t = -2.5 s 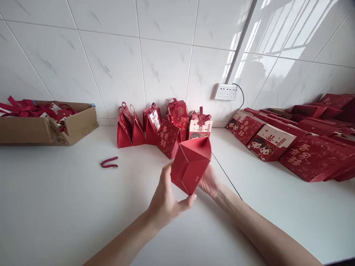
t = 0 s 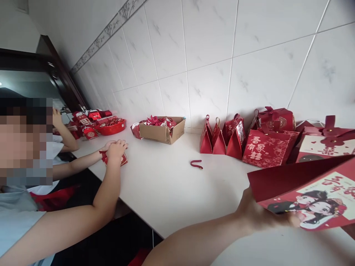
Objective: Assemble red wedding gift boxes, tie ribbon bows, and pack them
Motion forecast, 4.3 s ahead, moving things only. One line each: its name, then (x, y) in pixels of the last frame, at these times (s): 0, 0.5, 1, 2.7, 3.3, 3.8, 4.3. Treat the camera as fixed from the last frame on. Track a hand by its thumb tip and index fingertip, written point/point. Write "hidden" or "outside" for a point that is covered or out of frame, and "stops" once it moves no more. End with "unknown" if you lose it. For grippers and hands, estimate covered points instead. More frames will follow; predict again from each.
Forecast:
red gift box with cartoon couple and gold handle: (311, 196) (313, 192) (304, 183) (343, 181) outside outside outside
orange-red gift box with ribbon bow and rope handle: (114, 157) (114, 157) (114, 157) (221, 154) (301, 204) (303, 206) (313, 212)
left hand: (310, 226)/(292, 189) (296, 211)/(293, 185) (294, 204)/(293, 183) (225, 159)/(208, 143) (290, 224)/(273, 175) (298, 233)/(273, 172) (290, 219)/(270, 181)

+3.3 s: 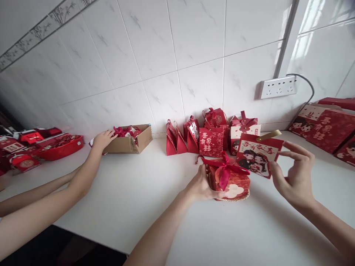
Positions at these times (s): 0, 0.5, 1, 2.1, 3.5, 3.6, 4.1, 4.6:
orange-red gift box with ribbon bow and rope handle: (229, 180) (223, 181) (223, 184) (229, 186) (234, 196) (234, 195) (235, 195) (235, 199)
left hand: (228, 197)/(216, 162) (232, 201)/(215, 160) (226, 193)/(216, 167) (213, 161)/(208, 175) (226, 202)/(213, 212) (228, 206)/(215, 214) (230, 183)/(212, 193) (227, 186)/(219, 193)
right hand: (268, 162)/(278, 154) (245, 185)/(243, 169) (246, 187)/(239, 165) (241, 157)/(242, 168) (250, 194)/(268, 200) (250, 194)/(268, 201) (247, 188)/(267, 197) (252, 182)/(271, 196)

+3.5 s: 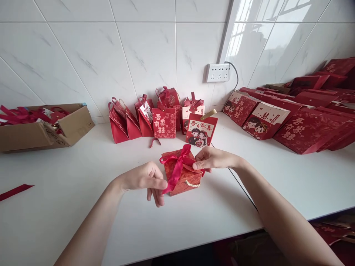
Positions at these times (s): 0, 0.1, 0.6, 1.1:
left hand: (171, 184)/(160, 197) (172, 188)/(161, 199) (176, 165)/(159, 179) (172, 168)/(166, 177)
right hand: (191, 170)/(204, 171) (191, 170)/(204, 171) (188, 166)/(203, 169) (191, 161)/(205, 168)

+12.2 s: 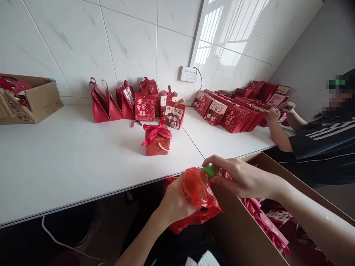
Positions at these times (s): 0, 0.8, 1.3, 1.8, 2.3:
red plastic bag: hidden (194, 204) (188, 203) (180, 207) (152, 195)
green drink bottle: (204, 177) (204, 185) (198, 190) (196, 192) (227, 186)
right hand: (211, 178)/(205, 172) (199, 185)/(214, 188) (199, 191)/(206, 188) (198, 189)/(209, 186) (238, 177)/(243, 179)

